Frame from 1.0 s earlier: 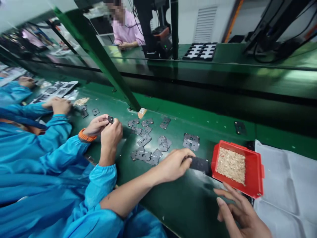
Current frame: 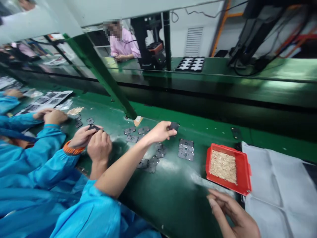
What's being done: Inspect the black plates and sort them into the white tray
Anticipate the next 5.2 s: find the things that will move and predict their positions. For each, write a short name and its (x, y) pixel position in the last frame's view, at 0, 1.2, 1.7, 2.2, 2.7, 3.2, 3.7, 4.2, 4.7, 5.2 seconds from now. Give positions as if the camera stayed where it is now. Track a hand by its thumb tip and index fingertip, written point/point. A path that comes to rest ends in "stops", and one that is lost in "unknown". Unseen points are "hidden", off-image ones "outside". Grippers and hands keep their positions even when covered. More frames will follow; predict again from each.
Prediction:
black plate: (173, 126) (233, 178) (185, 156) stops
black plate: (160, 149) (160, 149) (160, 149) (158, 147) (218, 180) (230, 182) (229, 183) (230, 185) (229, 181) (225, 164)
left hand: (177, 134)/(175, 135) (230, 169)/(225, 179) (180, 155)/(179, 152) (157, 149)/(154, 145) (224, 175)/(217, 183) (233, 175)/(228, 187) (233, 175)/(230, 189) (235, 175)/(231, 190) (232, 173)/(229, 186) (220, 157)/(219, 168)
right hand: (211, 198)/(210, 188) (244, 185)/(246, 179) unknown

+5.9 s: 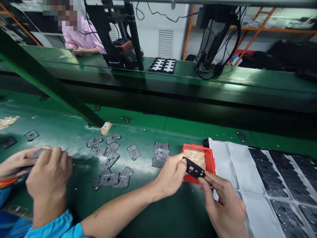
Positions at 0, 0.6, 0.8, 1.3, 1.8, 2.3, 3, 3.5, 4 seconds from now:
black plate: (194, 169) (198, 168) (197, 169) (198, 169) (198, 170) (198, 172) (203, 168) (208, 170) (210, 177)
left hand: (185, 159)/(184, 170) (189, 160)/(188, 171) (188, 160)/(187, 171) (189, 163)/(189, 170) (189, 162)/(187, 171) (189, 163)/(187, 173) (199, 167)/(198, 175) (204, 168)/(205, 178) (205, 173)/(203, 186)
right hand: (203, 181)/(205, 176) (209, 181)/(209, 176) (208, 182)/(208, 178) (208, 181)/(208, 177) (209, 183)/(208, 180) (208, 185)/(207, 182) (212, 171)/(213, 167) (217, 172)/(214, 167) (220, 175)/(217, 174)

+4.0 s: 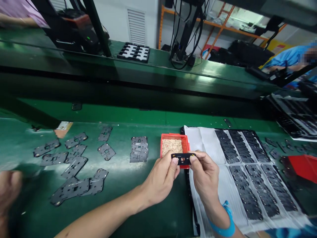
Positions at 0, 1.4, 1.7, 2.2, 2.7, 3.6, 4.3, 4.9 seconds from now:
black plate: (183, 159) (184, 167) (183, 169) (182, 170) (177, 169) (142, 158) (138, 162) (138, 162)
black plate: (105, 133) (105, 133) (105, 133) (105, 133) (105, 133) (105, 133) (108, 130) (136, 172)
left hand: (179, 157)/(178, 168) (173, 163)/(173, 174) (173, 163)/(173, 175) (172, 161)/(170, 174) (168, 162)/(165, 173) (134, 159)/(137, 156) (108, 137)/(102, 132) (141, 179)/(140, 176)
right hand: (192, 156)/(189, 156) (190, 166)/(192, 168) (189, 166)/(192, 168) (188, 168)/(190, 171) (183, 171)/(182, 170) (163, 180)/(165, 171) (159, 187)/(160, 179) (139, 182)/(141, 179)

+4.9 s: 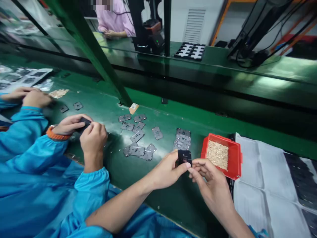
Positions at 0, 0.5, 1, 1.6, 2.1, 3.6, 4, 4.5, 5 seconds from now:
black plate: (158, 133) (158, 133) (161, 132) (219, 174) (221, 166) (227, 171) (226, 159) (226, 163) (228, 166)
black plate: (185, 158) (174, 160) stops
left hand: (192, 165)/(189, 163) (171, 151)/(169, 146) (163, 134)/(158, 130) (216, 171)/(213, 178) (211, 156)/(212, 171) (215, 160)/(216, 171) (226, 156)/(220, 162) (229, 157)/(221, 166) (231, 159)/(222, 169)
right hand: (190, 167)/(190, 166) (187, 160)/(184, 157) (198, 185)/(195, 177) (225, 178)/(223, 183) (222, 172)/(221, 178) (230, 177)/(228, 183) (231, 165)/(230, 165) (238, 172)/(237, 165) (238, 177)/(239, 170)

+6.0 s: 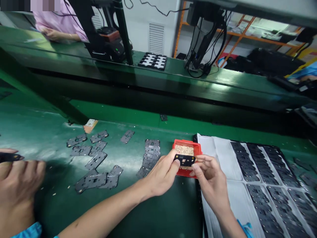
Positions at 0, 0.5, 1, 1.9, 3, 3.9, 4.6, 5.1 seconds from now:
black plate: (185, 161) (183, 166) (183, 168) (185, 173) (184, 173) (157, 199) (144, 180) (146, 176)
left hand: (180, 159)/(180, 167) (177, 158)/(175, 170) (178, 161)/(176, 173) (175, 164)/(177, 177) (176, 167)/(178, 179) (146, 194)/(149, 196) (140, 182)/(141, 173) (140, 182)/(137, 172)
right hand: (194, 164)/(197, 160) (189, 169)/(186, 161) (190, 170)/(186, 162) (191, 173)/(186, 169) (193, 169)/(189, 173) (166, 202)/(162, 195) (152, 185)/(155, 179) (152, 184)/(154, 178)

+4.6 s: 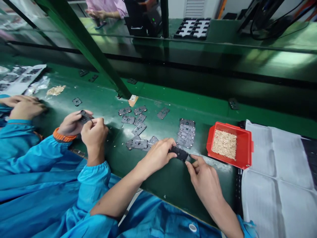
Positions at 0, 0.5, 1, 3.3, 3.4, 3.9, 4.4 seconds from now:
black plate: (179, 154) (180, 152) (183, 145) hidden (231, 168) (238, 175) (212, 170)
black plate: (163, 113) (163, 113) (163, 113) (158, 101) (160, 115) (160, 124) (160, 124)
left hand: (175, 155)/(176, 148) (174, 155)/(172, 146) (176, 149)/(175, 142) (162, 99)/(160, 99) (161, 111)/(160, 110) (250, 185)/(242, 184) (205, 163)/(205, 165)
right hand: (186, 160)/(189, 157) (185, 160)/(188, 155) (193, 153)/(195, 145) unknown

